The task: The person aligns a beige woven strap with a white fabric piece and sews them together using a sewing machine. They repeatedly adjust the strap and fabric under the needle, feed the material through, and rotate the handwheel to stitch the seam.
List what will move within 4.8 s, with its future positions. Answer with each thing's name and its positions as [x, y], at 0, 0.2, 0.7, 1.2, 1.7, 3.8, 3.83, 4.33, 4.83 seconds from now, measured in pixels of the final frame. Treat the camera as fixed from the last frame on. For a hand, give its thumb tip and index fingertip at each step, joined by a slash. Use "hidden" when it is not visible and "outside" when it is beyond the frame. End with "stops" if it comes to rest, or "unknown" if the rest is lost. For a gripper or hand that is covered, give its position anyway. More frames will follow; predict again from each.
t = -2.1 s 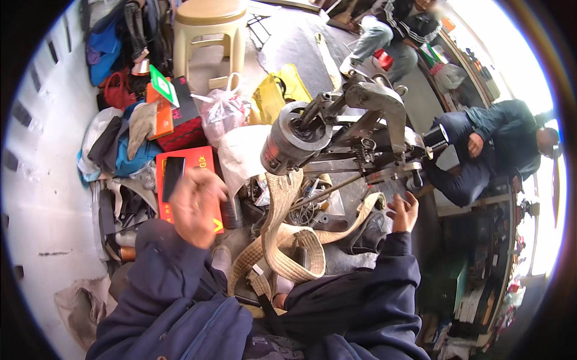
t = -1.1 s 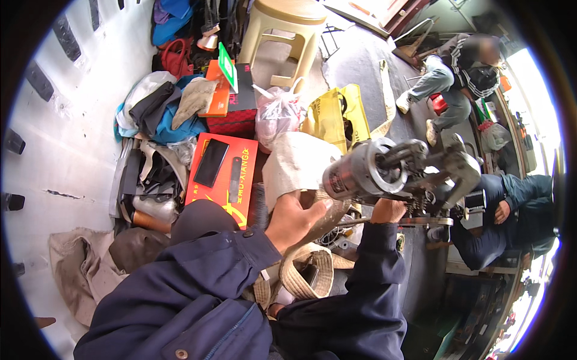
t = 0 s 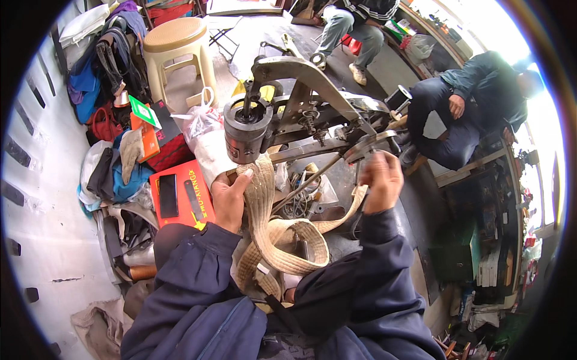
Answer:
beige woven strap: [260, 193] [256, 194] [252, 198] [244, 199] [243, 201] [242, 211] [242, 212] [244, 204] [234, 205]
white fabric piece: [215, 155] [209, 158] [206, 164] [208, 168] [212, 169] [210, 164] [210, 164] [213, 162] [207, 161]
black-handled scissors: hidden hidden hidden hidden [305, 216] [266, 215] [266, 215] [283, 216] [275, 215]
left hand: [248, 173]/[244, 158] [241, 177]/[233, 157] [232, 183]/[225, 166] [230, 194]/[228, 178] [229, 186]/[230, 173] [220, 173]/[225, 162] [220, 172]/[224, 161] [227, 168]/[237, 165] [203, 170]/[219, 163]
right hand: [378, 154]/[375, 153] [398, 145]/[394, 151] [347, 169]/[344, 171] [295, 212]/[305, 210] [303, 204]/[306, 212] [290, 197]/[271, 240] [290, 197]/[271, 240] [310, 217]/[283, 247] [291, 214]/[272, 237]

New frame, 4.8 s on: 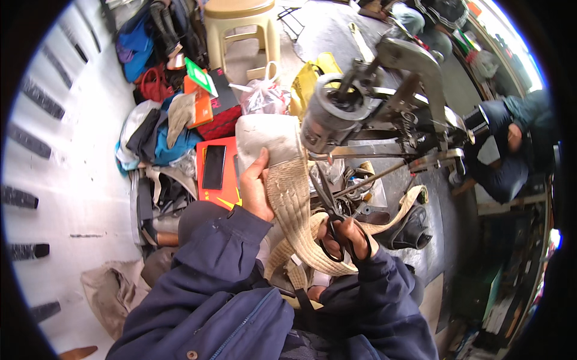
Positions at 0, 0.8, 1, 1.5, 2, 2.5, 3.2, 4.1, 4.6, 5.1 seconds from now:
beige woven strap: [290, 193] [275, 193] [274, 205] [269, 225] [308, 185] [282, 215] [255, 228] [299, 197] [335, 216] [330, 197]
white fabric piece: [268, 139] [246, 150] [248, 157] [248, 176] [276, 225] [272, 245] [290, 228] [274, 238] [314, 265] [309, 256]
black-handled scissors: [332, 212] [337, 232] [349, 232] hidden hidden hidden hidden hidden hidden hidden
left hand: [262, 149]/[280, 144] [245, 152]/[258, 144] [252, 162]/[263, 156] [247, 181]/[258, 175] [276, 257]/[276, 243] [280, 236]/[272, 218] [255, 214]/[264, 206] [289, 197]/[290, 192] [321, 232]/[330, 234] [345, 184]/[333, 161]
right hand: [350, 217]/[322, 235] [323, 239]/[334, 239] [337, 240]/[350, 244] [347, 200]/[354, 199] [296, 211]/[291, 201] [256, 261]/[277, 228] [280, 239]/[266, 239] [303, 248]/[299, 238] [346, 251]/[325, 241] [319, 258]/[312, 247]

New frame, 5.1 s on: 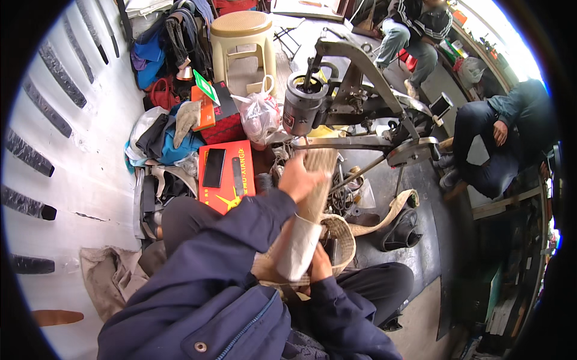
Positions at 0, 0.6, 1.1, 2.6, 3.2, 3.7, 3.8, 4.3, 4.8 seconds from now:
beige woven strap: [316, 189] [292, 200] [280, 203] [275, 230] [274, 228] [270, 227] [270, 227] [270, 227] [270, 219]
white fabric piece: [298, 247] [262, 250] [265, 259] [328, 246] [316, 238] [294, 236] [294, 235] [297, 227] [294, 230]
left hand: [328, 175]/[318, 157] [292, 174]/[299, 174] [273, 219]/[281, 203] [277, 216]/[286, 211] [269, 204]/[287, 199] [270, 205]/[286, 193] [270, 205]/[287, 196] [272, 203]/[285, 199] [274, 225]/[281, 211]
right hand: [307, 247]/[301, 239] [276, 249]/[270, 239] [276, 277]/[301, 239] [339, 254]/[322, 241] [288, 269]/[286, 283] [286, 237]/[282, 226] [285, 238]/[280, 228] [285, 243]/[279, 235] [273, 244]/[282, 236]

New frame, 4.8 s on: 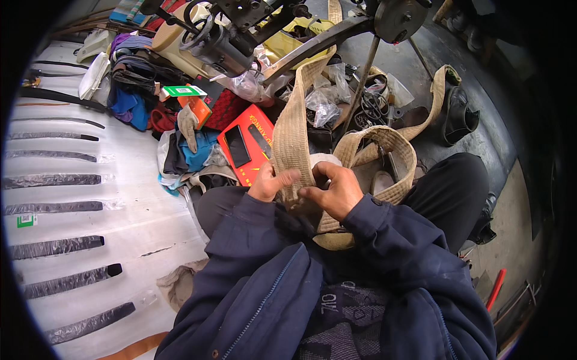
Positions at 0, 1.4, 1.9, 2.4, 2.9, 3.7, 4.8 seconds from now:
white fabric piece: [323, 166] [326, 159] [322, 158] [319, 162] [323, 161] [319, 163] [346, 198]
left hand: [295, 172]/[302, 152] [291, 170]/[297, 141] [291, 163]/[293, 140] [294, 178]/[290, 156] [295, 182]/[301, 173] [299, 187]/[304, 173] [291, 164]/[303, 161]
right hand: [306, 191]/[314, 178] [310, 191]/[306, 184] [306, 199]/[310, 193] [309, 196]/[318, 188] [308, 196]/[319, 193] [311, 194]/[326, 188] [309, 173]/[314, 167]

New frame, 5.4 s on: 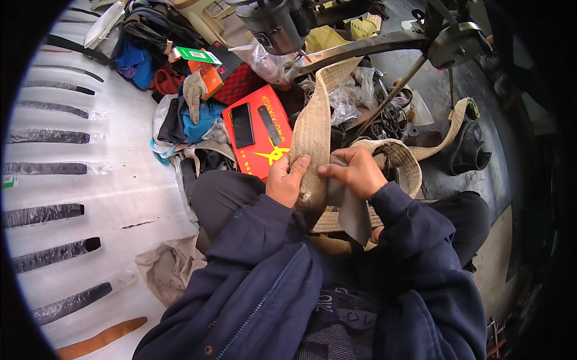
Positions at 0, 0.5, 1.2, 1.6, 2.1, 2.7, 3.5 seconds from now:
beige woven strap: [312, 157] [314, 161] [317, 157] [320, 138] [313, 130] [310, 123] [314, 120]
white fabric piece: [350, 205] [355, 207] [369, 202] [285, 196] [287, 181] [284, 173] [301, 172]
left hand: [307, 159]/[312, 154] [321, 175]/[324, 163] [322, 174]/[322, 163] [308, 171]/[308, 159] [298, 162]/[308, 153] [277, 160]/[297, 152] [252, 160]/[287, 148]
right hand: [322, 170]/[325, 165] [329, 171]/[335, 168] [379, 190]/[374, 186] [269, 180]/[279, 177] [362, 148]/[351, 155] [326, 177]/[317, 185] [321, 184]/[321, 175]

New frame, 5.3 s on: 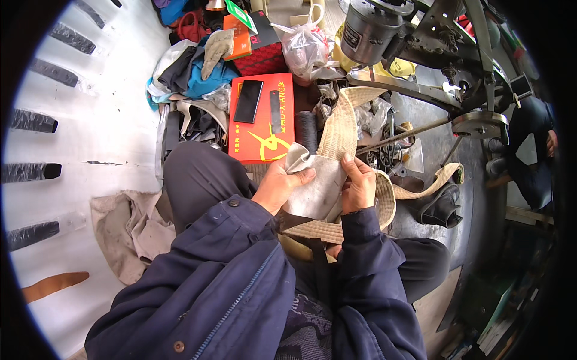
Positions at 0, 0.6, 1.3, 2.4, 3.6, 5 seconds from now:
beige woven strap: [337, 144] [328, 121] [303, 197] [338, 130] [340, 128] [351, 137]
white fabric piece: [316, 187] [311, 163] [309, 153] [317, 166] [322, 165] [326, 175]
left hand: [313, 169]/[314, 159] [303, 143]/[306, 136] [299, 135]/[302, 129] [311, 149]/[313, 138] [320, 151]/[320, 141] [324, 156]/[326, 157]
right hand: [346, 156]/[337, 152] [311, 202]/[311, 182] [302, 211]/[303, 200] [338, 148]/[322, 152] [312, 194]/[314, 179] [343, 160]/[344, 150]

